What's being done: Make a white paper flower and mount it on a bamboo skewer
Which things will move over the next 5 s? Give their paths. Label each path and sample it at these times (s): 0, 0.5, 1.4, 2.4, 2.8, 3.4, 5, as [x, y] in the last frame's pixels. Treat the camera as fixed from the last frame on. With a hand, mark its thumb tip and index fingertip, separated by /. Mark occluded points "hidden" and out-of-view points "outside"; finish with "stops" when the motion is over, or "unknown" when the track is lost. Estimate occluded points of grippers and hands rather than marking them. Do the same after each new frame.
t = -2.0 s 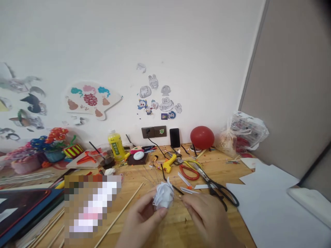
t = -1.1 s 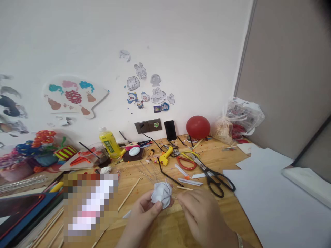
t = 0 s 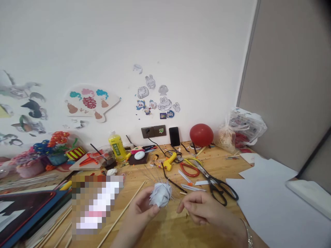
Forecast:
white paper flower: [161, 194] [159, 191] [163, 197] [164, 200] [164, 199] [168, 203] [168, 210]
thin bamboo skewer: [177, 200] [175, 199] [176, 209] [175, 212] [176, 210] [180, 209] [182, 214]
left hand: [159, 205]/[157, 190] [159, 194]/[158, 186] [156, 197]/[166, 193] [156, 201]/[169, 196] [159, 202]/[166, 194] [167, 211]/[169, 199] [165, 221]/[171, 201]
right hand: [182, 203]/[178, 215] [186, 204]/[181, 210] [189, 221]/[177, 212] [191, 223]/[180, 216] [193, 218]/[182, 215] [193, 214]/[184, 211] [189, 216]/[186, 214]

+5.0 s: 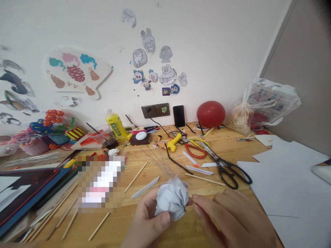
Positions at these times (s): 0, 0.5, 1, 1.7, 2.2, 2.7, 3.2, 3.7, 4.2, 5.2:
white paper flower: [173, 198] [173, 196] [176, 202] [177, 203] [178, 205] [178, 196] [176, 200] [180, 202] [171, 189] [176, 192]
thin bamboo skewer: [190, 203] [190, 213] [191, 215] [192, 217] [193, 219] hidden hidden hidden hidden hidden
left hand: [169, 214]/[175, 186] [167, 207]/[173, 189] [170, 210]/[179, 191] [177, 220]/[180, 197] [180, 224]/[183, 202] [174, 205]/[177, 192] [179, 204]/[175, 177] [184, 209]/[177, 180] [175, 194]/[171, 176] [173, 193]/[174, 204]
right hand: [200, 207]/[195, 203] [200, 210]/[199, 224] [199, 212]/[198, 227] [202, 217]/[205, 234] [203, 221]/[206, 236] [194, 193]/[196, 197] [190, 196]/[187, 195] [190, 191]/[190, 196] [201, 190]/[193, 191] [184, 197]/[185, 200]

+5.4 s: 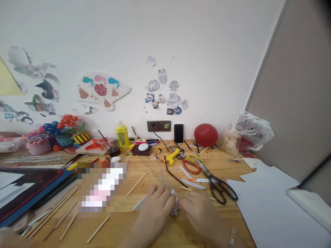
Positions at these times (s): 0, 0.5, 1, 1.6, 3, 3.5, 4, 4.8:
white paper flower: [174, 203] [173, 199] [172, 196] [170, 201] [180, 209] stops
left hand: [172, 200]/[173, 204] [173, 200]/[172, 213] [176, 206]/[178, 219] [165, 204]/[162, 182] [180, 219]/[179, 193] [178, 218]/[179, 193] [183, 217]/[179, 195] [186, 223]/[183, 200]
right hand: [182, 203]/[183, 211] [187, 203]/[185, 211] [184, 206]/[186, 214] [214, 174]/[209, 175] unknown

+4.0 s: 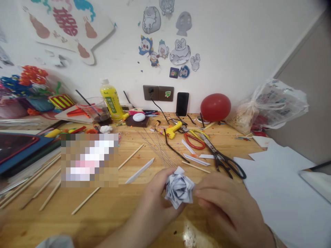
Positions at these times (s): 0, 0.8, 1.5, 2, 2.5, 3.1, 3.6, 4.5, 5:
white paper flower: [179, 188] [178, 184] [177, 187] [178, 189] [178, 188] [190, 143] [199, 127] [172, 149] [151, 144]
thin bamboo skewer: hidden [207, 161] [203, 165] [203, 164] [206, 157] [205, 195] [191, 168] hidden hidden
left hand: [184, 197]/[180, 172] [186, 200]/[183, 176] [188, 205]/[179, 180] [187, 207]/[180, 181] [187, 207]/[181, 180] [191, 187]/[203, 203] [195, 184]/[184, 194] [182, 150]/[180, 130] [148, 135]/[154, 133]

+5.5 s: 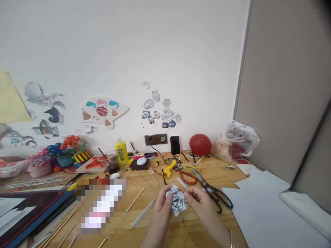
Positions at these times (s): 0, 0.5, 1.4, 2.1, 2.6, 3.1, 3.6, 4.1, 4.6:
left hand: [171, 193]/[174, 188] [178, 199]/[175, 190] [174, 199]/[174, 189] [182, 204]/[177, 190] [184, 207]/[179, 192] [184, 207]/[180, 194] [183, 210]/[177, 190] [184, 206]/[179, 191] [181, 205]/[179, 190]
right hand: [183, 191]/[185, 198] [183, 194]/[187, 201] [187, 199]/[184, 201] [191, 201]/[187, 203] [191, 205]/[188, 207] [191, 205]/[192, 212] [186, 200]/[187, 205] [188, 198]/[189, 203] [188, 196]/[188, 197]

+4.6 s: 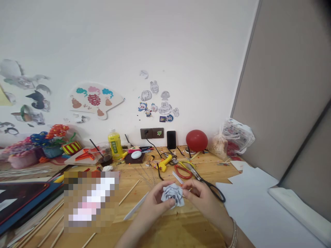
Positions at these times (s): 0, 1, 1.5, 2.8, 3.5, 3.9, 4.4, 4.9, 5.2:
left hand: [175, 200]/[174, 184] [180, 202]/[179, 186] [180, 205]/[178, 187] [179, 202]/[177, 185] [171, 190]/[174, 183] [181, 205]/[174, 184] [178, 196]/[174, 185] [176, 196]/[175, 187] [176, 197]/[175, 187]
right hand: [182, 191]/[183, 192] [188, 198]/[186, 202] [186, 195]/[186, 201] [178, 198]/[183, 203] [180, 195]/[182, 202] [181, 193]/[184, 195] [184, 195]/[183, 200] [183, 198]/[187, 206] [183, 195]/[184, 201]

